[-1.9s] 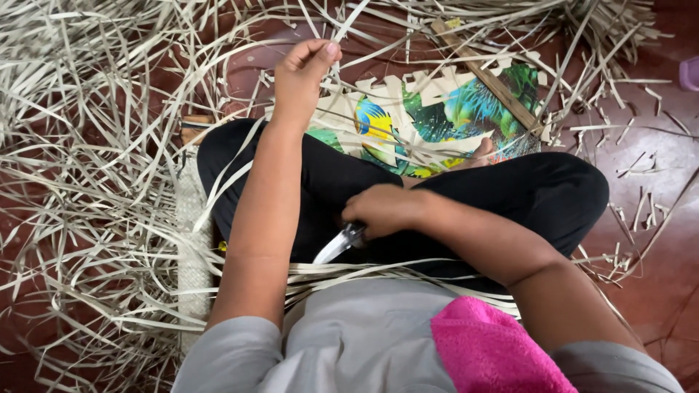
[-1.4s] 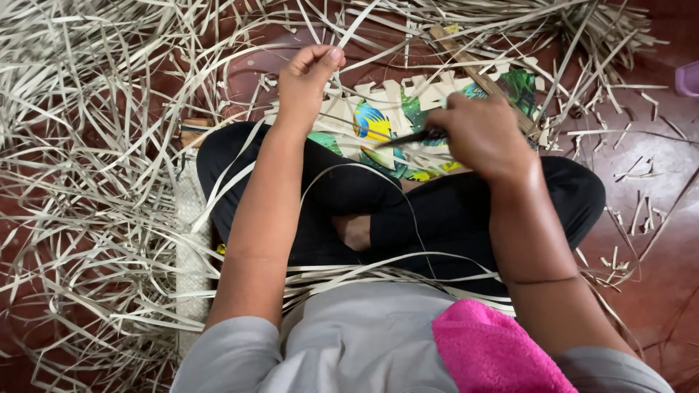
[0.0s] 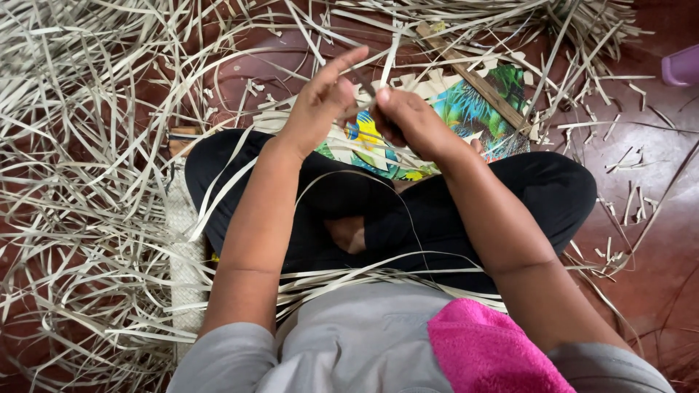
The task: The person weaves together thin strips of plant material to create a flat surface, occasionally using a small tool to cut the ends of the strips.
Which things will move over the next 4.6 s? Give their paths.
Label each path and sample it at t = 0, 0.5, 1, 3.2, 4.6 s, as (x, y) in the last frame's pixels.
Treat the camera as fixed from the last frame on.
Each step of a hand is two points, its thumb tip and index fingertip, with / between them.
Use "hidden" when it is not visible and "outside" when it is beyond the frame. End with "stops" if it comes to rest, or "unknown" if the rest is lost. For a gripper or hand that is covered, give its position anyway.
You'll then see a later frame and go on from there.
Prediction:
black-handled knife: (380, 104) (380, 119) (381, 113) (378, 235) (386, 94)
thin pale leaf strip: (382, 85) (356, 115) (332, 65) (337, 229) hidden
left hand: (346, 85)/(362, 53) (340, 74)/(352, 104) (303, 33)/(307, 42) (168, 159)/(186, 126) (204, 230)/(213, 221)
right hand: (378, 94)/(383, 127) (384, 108)/(376, 142) (385, 106)/(390, 140) (397, 229)/(385, 220) (314, 116)/(304, 120)

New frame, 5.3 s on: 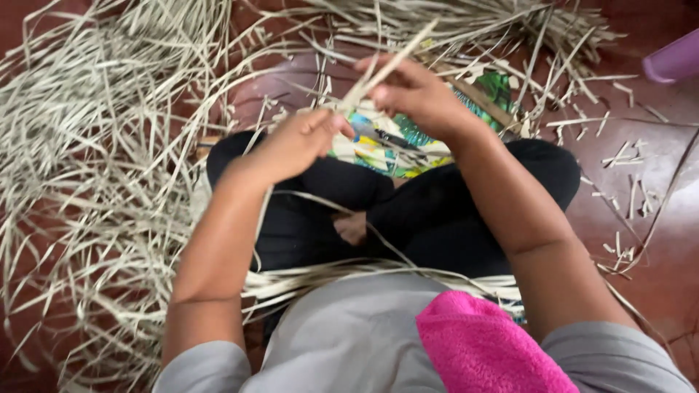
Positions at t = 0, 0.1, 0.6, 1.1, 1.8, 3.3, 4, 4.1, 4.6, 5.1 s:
thin pale leaf strip: (322, 122) (341, 132) (354, 152) (363, 158) (357, 163) (352, 168) (348, 170) (349, 170) (341, 178) (343, 178)
left hand: (342, 119)/(343, 141) (359, 128)/(352, 140) (382, 117)/(382, 127) (385, 116)/(385, 121) (378, 116)/(382, 111) (385, 114)/(384, 119) (389, 121)/(386, 123) (388, 122)/(386, 123) (392, 126)/(389, 120) (392, 129)/(389, 125)
right hand: (371, 96)/(364, 78) (399, 70)/(392, 62) (412, 73)/(419, 65) (410, 92)/(422, 91) (376, 123)/(385, 120) (395, 114)/(383, 99) (391, 120)/(387, 111) (392, 121)/(388, 111) (394, 124)/(395, 120) (396, 124)/(397, 121)

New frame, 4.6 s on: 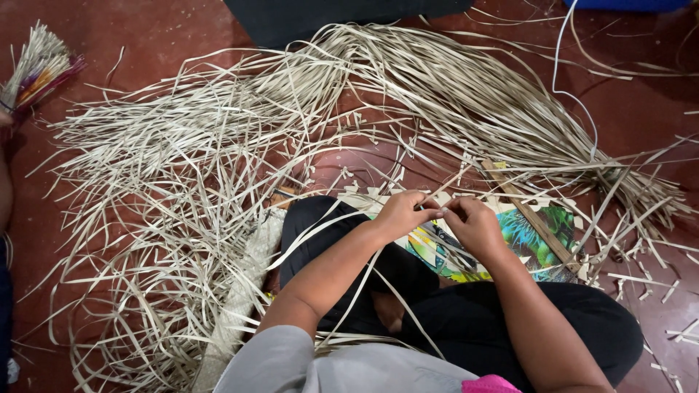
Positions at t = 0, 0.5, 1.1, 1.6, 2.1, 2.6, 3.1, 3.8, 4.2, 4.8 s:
thin pale leaf strip: (382, 247) (384, 247) (381, 249) (382, 250) (380, 254) (389, 248) (386, 251) (392, 266) (384, 279) (377, 261)
left hand: (444, 216)/(441, 209) (443, 218)/(441, 213) (438, 217)/(436, 212) (442, 216)/(439, 209) (442, 216)/(443, 202) (434, 217)/(434, 200) (428, 225)/(427, 209) (439, 217)/(455, 231) (452, 225)/(464, 244) (427, 207)/(433, 197)
right hand: (445, 214)/(446, 210) (447, 214)/(448, 211) (442, 215)/(442, 211) (444, 213)/(441, 206) (440, 212)/(435, 204) (444, 202)/(443, 198) (463, 201)/(457, 183) outside (496, 221)/(502, 189) (435, 211)/(439, 213)

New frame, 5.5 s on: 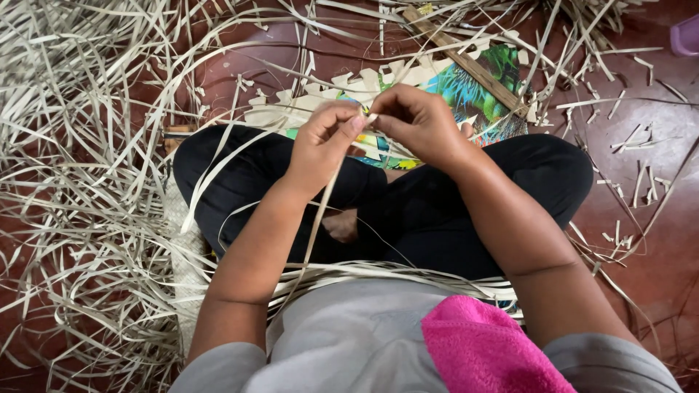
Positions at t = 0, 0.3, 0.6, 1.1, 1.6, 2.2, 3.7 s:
thin pale leaf strip: (328, 194) (333, 199) (321, 191) (322, 201) (313, 204) (319, 203) hidden
left hand: (358, 117)/(361, 116) (368, 126)/(368, 126) (368, 132)/(362, 125) (373, 146)/(368, 134) (373, 155)/(368, 143) (369, 140)/(356, 133) (347, 264)/(357, 248)
right hand: (373, 121)/(370, 107) (368, 115)/(369, 101) (371, 124)/(372, 108) (372, 145)/(367, 111) (375, 159)/(364, 118) (379, 123)/(383, 100) (569, 144)/(577, 140)

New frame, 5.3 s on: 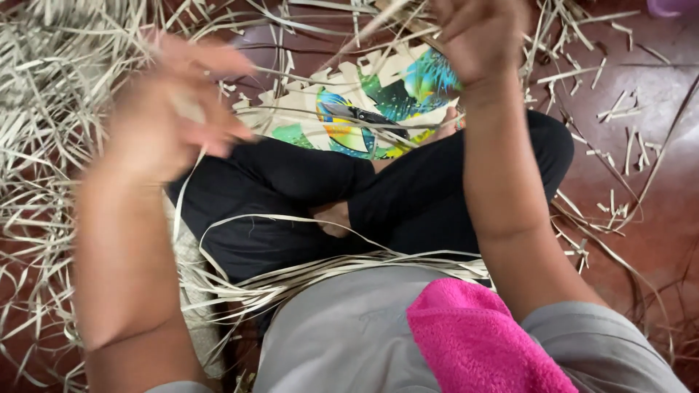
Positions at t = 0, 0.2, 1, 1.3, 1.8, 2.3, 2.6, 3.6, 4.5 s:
long pale leaf strip: hidden (413, 72) (424, 98) (420, 153) (289, 29) (256, 73) (301, 85) (205, 76) (210, 39)
left hand: (203, 125)/(220, 113) (287, 112)/(321, 124) (341, 183)/(343, 205) (295, 137)/(304, 93) (142, 26)/outside (184, 40)/(213, 19) (253, 57)/(288, 29) (239, 74)/(231, 54) (58, 42)/outside

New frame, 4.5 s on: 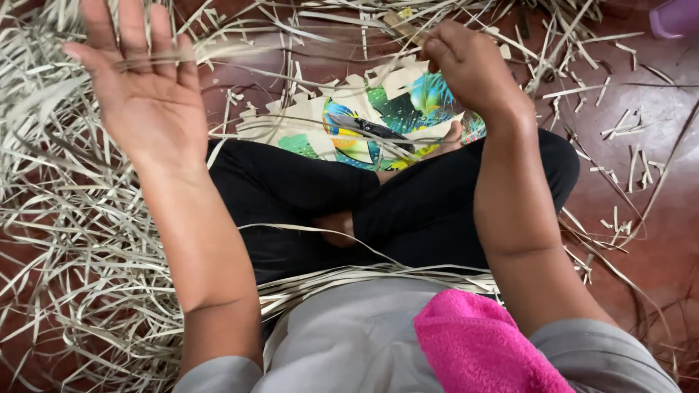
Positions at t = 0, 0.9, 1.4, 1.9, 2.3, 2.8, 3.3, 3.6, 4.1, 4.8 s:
black-handled knife: (374, 130) (374, 130) (373, 128) (373, 127) (368, 127) (358, 101) (344, 117) (346, 119) (343, 129) (329, 139)
long pale leaf strip: (224, 52) (293, 74) (333, 90) (294, 82) (294, 78) (304, 83) (327, 95) (327, 93) (308, 81) (321, 107)
left hand: (81, 53)/(109, 3) (266, 75)/(265, 79) (336, 96)/(332, 96) (288, 90)/(296, 94) (289, 85)/(294, 86) (301, 89)/(303, 85) (325, 100)/(325, 100) (326, 100)/(328, 100) (290, 79)/(296, 76) (331, 111)/(330, 94)
right hand: (431, 43)/(428, 58) (384, 68)/(375, 65) (340, 91)/(343, 89) (379, 130)/(378, 122) (368, 138)/(368, 129) (345, 102)/(352, 89) (321, 98)/(333, 110) (324, 94)/(334, 114) (327, 97)/(343, 126) (317, 112)/(330, 143)

